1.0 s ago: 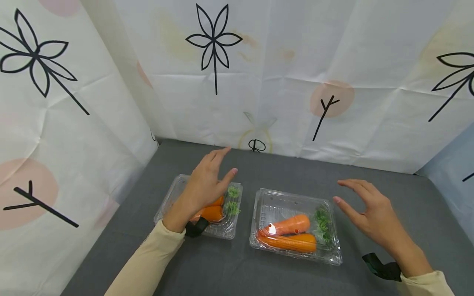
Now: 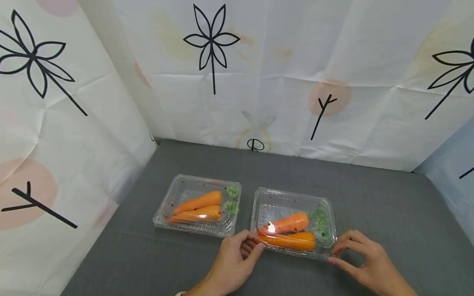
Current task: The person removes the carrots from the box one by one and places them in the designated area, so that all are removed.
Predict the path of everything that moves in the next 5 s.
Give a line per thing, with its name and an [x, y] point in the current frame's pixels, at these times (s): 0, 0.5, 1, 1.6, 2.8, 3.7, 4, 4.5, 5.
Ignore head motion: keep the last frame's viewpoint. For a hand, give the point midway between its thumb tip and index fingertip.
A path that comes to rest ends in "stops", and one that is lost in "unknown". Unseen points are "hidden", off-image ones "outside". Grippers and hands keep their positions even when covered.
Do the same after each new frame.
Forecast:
clear plastic clamshell box: [293, 224] [294, 224] [293, 223] [293, 223] [293, 224] [295, 220] [296, 219] [295, 211] [294, 205]
left hand: [264, 246] [254, 249] [252, 246] [254, 246] [254, 248] [254, 245] stops
right hand: [332, 262] [331, 266] [332, 265] [332, 262] [335, 261] [347, 239] [351, 206] [345, 170] [332, 165]

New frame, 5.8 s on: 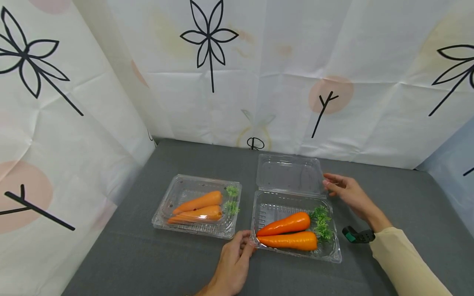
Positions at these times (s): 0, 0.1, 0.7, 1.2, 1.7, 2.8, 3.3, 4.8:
orange carrot with green top: [294, 241] [294, 241] [294, 241] [294, 241] [294, 241] [294, 241] [300, 243] [315, 227]
left hand: [254, 238] [253, 234] [255, 216] [258, 206] [256, 204] [261, 205] [261, 205] [262, 201]
right hand: [325, 179] [324, 180] [324, 184] [325, 183] [327, 183] [306, 239] [303, 245] [320, 231]

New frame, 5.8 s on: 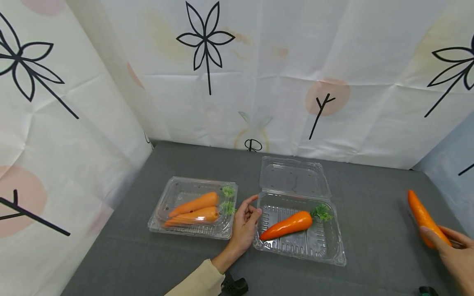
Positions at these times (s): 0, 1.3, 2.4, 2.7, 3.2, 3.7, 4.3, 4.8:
orange carrot with green top: [427, 224] [434, 232] stops
red-orange carrot with green top: [293, 224] [293, 224] [293, 224] [293, 224] [293, 228] [294, 231] [304, 216] [354, 204]
right hand: [440, 228] [423, 212] [305, 225] [299, 227] [297, 229] [295, 234] [308, 220] [357, 206]

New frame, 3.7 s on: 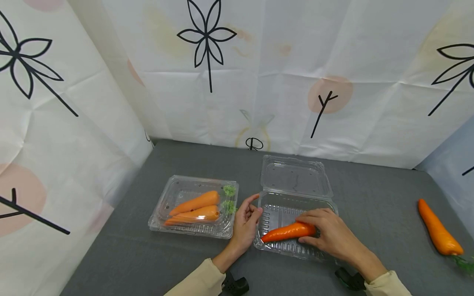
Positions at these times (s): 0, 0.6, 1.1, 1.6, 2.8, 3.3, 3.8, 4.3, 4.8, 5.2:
red-orange carrot with green top: [295, 231] [307, 215] [358, 203] [395, 216] [404, 225] [397, 228] stops
left hand: [260, 202] [260, 202] [260, 203] [260, 202] [260, 202] [260, 201] [265, 205] [255, 193] [209, 172] [175, 167]
right hand: [297, 233] [310, 220] [359, 206] [402, 219] [417, 232] [401, 220] [373, 212] [337, 205] [294, 205] [263, 212]

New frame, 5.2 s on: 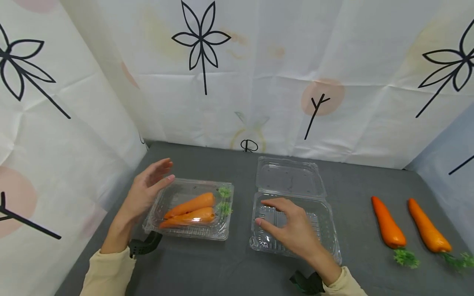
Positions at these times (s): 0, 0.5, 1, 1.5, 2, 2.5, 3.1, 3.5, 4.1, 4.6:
clear plastic clamshell box: [190, 209] [190, 209] [190, 209] [190, 208] [190, 208] [190, 208] [190, 205] [192, 199] [195, 192] [196, 196]
left hand: [170, 169] [151, 178] [158, 186] stops
right hand: [258, 213] [232, 226] [220, 240] [218, 241] [217, 240] [218, 236] [218, 220] [224, 172] [230, 158] [232, 168]

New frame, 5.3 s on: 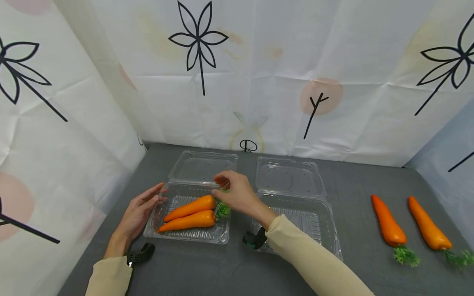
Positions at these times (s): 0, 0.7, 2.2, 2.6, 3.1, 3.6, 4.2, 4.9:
orange carrot with green top: [193, 221] [191, 221] [185, 218] [209, 195] [277, 189] [346, 197] [411, 213] [413, 221]
right hand: [212, 187] [189, 216] [186, 220] [207, 200] [276, 192] [346, 199] [418, 213] [423, 225]

